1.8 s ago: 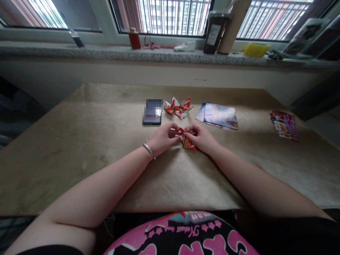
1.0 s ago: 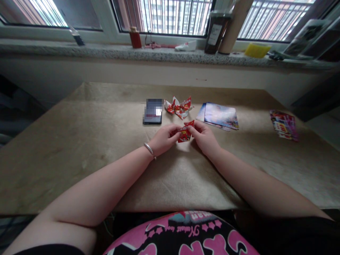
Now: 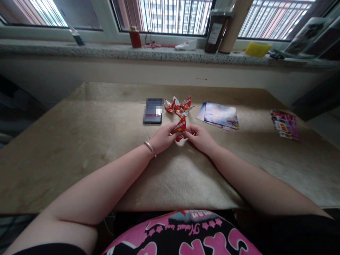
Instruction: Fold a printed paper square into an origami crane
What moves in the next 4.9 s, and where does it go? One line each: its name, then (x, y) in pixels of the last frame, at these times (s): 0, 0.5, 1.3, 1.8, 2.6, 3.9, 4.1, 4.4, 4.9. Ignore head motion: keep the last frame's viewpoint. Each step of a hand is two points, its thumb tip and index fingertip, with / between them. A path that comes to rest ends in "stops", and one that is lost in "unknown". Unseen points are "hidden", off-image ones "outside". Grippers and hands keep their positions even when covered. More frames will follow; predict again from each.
red and white partly folded origami paper: (180, 130) (181, 130) (180, 131) (180, 132) (180, 131) (180, 134) (181, 136) stops
left hand: (181, 134)/(182, 132) (177, 132)/(173, 136) (177, 135)/(177, 134) (175, 135)/(174, 136) (176, 134)/(176, 131) (175, 134)/(179, 136) (176, 135)/(178, 136) (175, 136)/(177, 137) (172, 137)/(175, 138)
right hand: (181, 133)/(183, 135) (184, 132)/(186, 137) (179, 139)/(185, 134) (184, 134)/(185, 133) (184, 135)/(184, 129) (186, 135)/(182, 137) (186, 136)/(182, 138) (188, 136)/(185, 139) (191, 136)/(188, 139)

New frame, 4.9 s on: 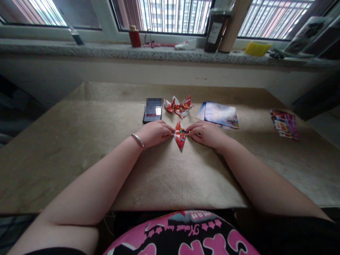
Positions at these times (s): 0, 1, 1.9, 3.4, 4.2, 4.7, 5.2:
left hand: (171, 136)/(174, 138) (176, 137)/(177, 132) (176, 138)/(174, 135) (176, 140)/(179, 141) (174, 136)/(176, 136) (176, 136)/(174, 131) (176, 137)/(174, 131)
right hand: (190, 136)/(187, 139) (184, 141)/(179, 137) (185, 140)/(183, 135) (188, 143)/(185, 141) (187, 137)/(184, 138) (183, 137)/(184, 132) (183, 136)/(183, 129)

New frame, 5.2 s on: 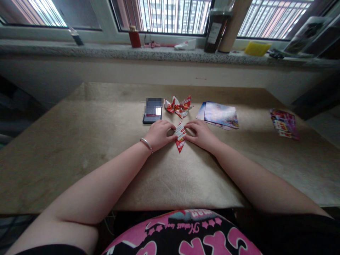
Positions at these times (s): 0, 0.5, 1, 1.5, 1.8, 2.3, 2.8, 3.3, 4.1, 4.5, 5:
left hand: (177, 137)/(175, 131) (175, 135)/(176, 129) (176, 135)/(177, 136) (176, 136)/(178, 137) (174, 137)/(177, 137) (170, 137)/(174, 138) (175, 139)/(178, 140) (177, 143)/(184, 139) (176, 139)/(175, 141) (175, 140)/(178, 139) (177, 137)/(176, 137)
right hand: (184, 137)/(183, 129) (184, 136)/(184, 133) (185, 135)/(182, 136) (186, 136)/(182, 137) (186, 137)/(183, 138) (191, 137)/(187, 139) (185, 138)/(186, 137) (187, 137)/(183, 129) (193, 135)/(192, 136) (195, 135)/(196, 136) (185, 140)/(183, 139)

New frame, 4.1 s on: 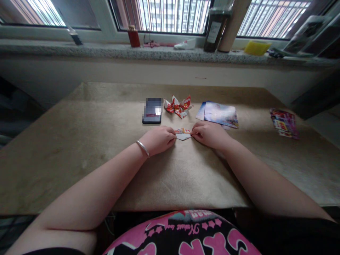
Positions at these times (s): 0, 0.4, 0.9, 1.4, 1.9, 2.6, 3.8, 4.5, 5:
left hand: (176, 139)/(175, 141) (174, 140)/(177, 139) (177, 137)/(175, 137) (178, 138)/(175, 137) (179, 138)/(176, 137) (178, 137)/(175, 137) (176, 140)/(180, 137) stops
right hand: (193, 135)/(191, 136) (195, 135)/(196, 136) (184, 140)/(183, 139) (182, 140)/(182, 138) (183, 138)/(183, 138) (183, 138)/(183, 139) (185, 135)/(189, 138) stops

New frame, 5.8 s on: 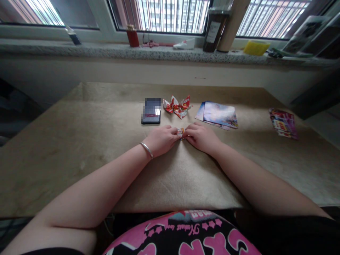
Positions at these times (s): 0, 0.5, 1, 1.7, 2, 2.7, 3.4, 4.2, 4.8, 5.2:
left hand: (176, 140)/(181, 138) (175, 141)/(179, 140) (173, 138)/(172, 140) (170, 139)/(172, 142) (173, 139)/(178, 137) (173, 141)/(180, 138) (170, 138)/(174, 140) (174, 137)/(177, 137) stops
right hand: (186, 137)/(183, 138) (187, 137)/(184, 138) (191, 137)/(188, 139) (196, 138)/(192, 140) (193, 137)/(190, 138) (189, 138)/(184, 138) (197, 136)/(192, 139) (193, 134)/(191, 135) (187, 139)/(185, 139) (187, 138)/(183, 139)

